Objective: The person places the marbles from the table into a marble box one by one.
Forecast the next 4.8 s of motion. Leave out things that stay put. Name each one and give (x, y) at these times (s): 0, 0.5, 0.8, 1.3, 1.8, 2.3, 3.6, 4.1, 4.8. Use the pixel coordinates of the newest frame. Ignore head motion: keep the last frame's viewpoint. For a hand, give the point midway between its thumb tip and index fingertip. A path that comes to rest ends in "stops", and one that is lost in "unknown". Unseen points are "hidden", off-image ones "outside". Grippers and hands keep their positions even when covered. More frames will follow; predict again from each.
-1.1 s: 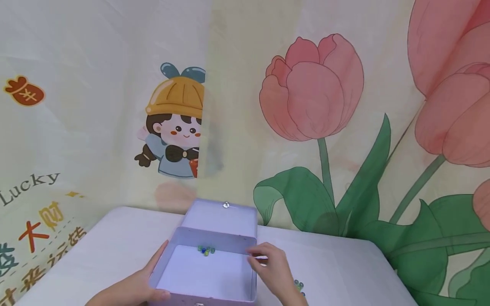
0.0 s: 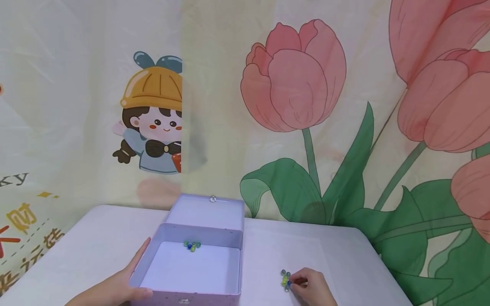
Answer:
dark blue glass marble: (289, 283) (289, 283) (289, 282) (289, 279) (283, 274) (255, 261) (197, 255) (198, 249) (198, 249)
right hand: (276, 279) (275, 280) (275, 280) (274, 275) (266, 272) (240, 257) (186, 253) (217, 256) (277, 270)

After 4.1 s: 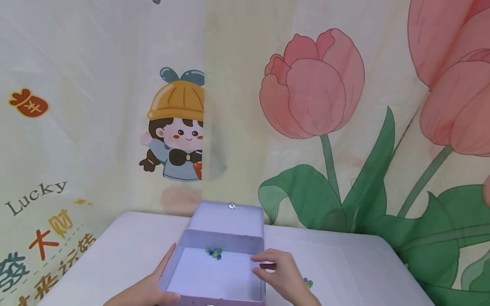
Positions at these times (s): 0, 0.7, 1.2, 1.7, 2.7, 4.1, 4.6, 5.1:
teal glass marble: (310, 283) (310, 283) (310, 282) (310, 283) (313, 283) (257, 256) (228, 248) (219, 258)
right hand: (240, 262) (299, 278) (296, 280) (296, 282) (298, 279) (243, 254) (216, 247) (208, 258)

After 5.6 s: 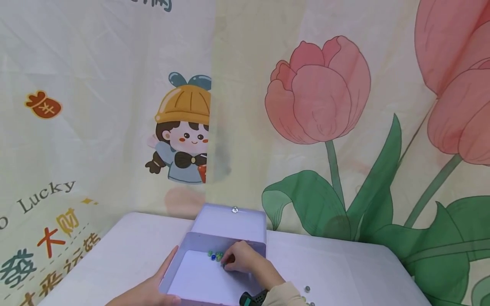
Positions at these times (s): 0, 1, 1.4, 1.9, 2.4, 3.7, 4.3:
clear gray-green marble: (313, 304) (313, 304) (314, 304) (313, 304) (314, 305) (305, 300) (244, 261)
right hand: (213, 263) (303, 295) (298, 300) (296, 301) (298, 301) (289, 291) (232, 258)

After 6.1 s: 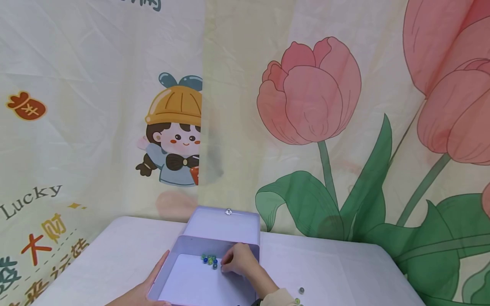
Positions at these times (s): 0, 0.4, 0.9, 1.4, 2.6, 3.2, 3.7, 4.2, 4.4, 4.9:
smoky gray glass marble: (302, 291) (302, 291) (302, 291) (302, 291) (304, 286) (304, 284) (303, 284) (299, 284) (293, 284) (270, 280)
right hand: (211, 264) (211, 265) (217, 252) (289, 268) (286, 283) (288, 280) (288, 279) (282, 280) (277, 280) (255, 276)

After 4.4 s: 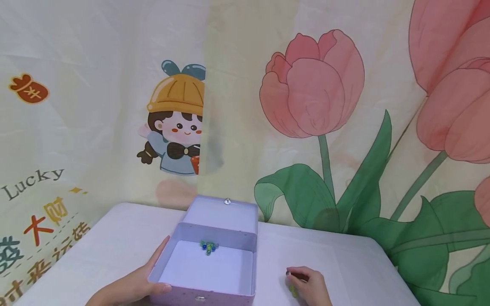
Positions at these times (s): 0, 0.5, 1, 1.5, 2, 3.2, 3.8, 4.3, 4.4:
smoky gray glass marble: (288, 273) (266, 268) (229, 249) (216, 247) stops
right hand: (272, 269) (252, 264) (217, 248) (205, 246) (206, 250) (280, 264) (282, 286) (281, 290) (281, 291)

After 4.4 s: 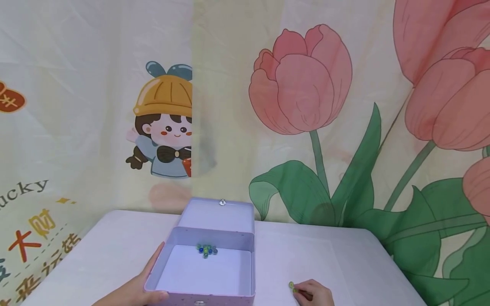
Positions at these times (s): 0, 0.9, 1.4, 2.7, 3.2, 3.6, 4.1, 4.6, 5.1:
yellow-green glass marble: (296, 290) (286, 285) (254, 256) (213, 255) (214, 260) (211, 255) stops
right hand: (279, 289) (269, 280) (240, 252) (201, 255) (202, 257) (215, 244) (272, 268) (273, 281) (274, 282)

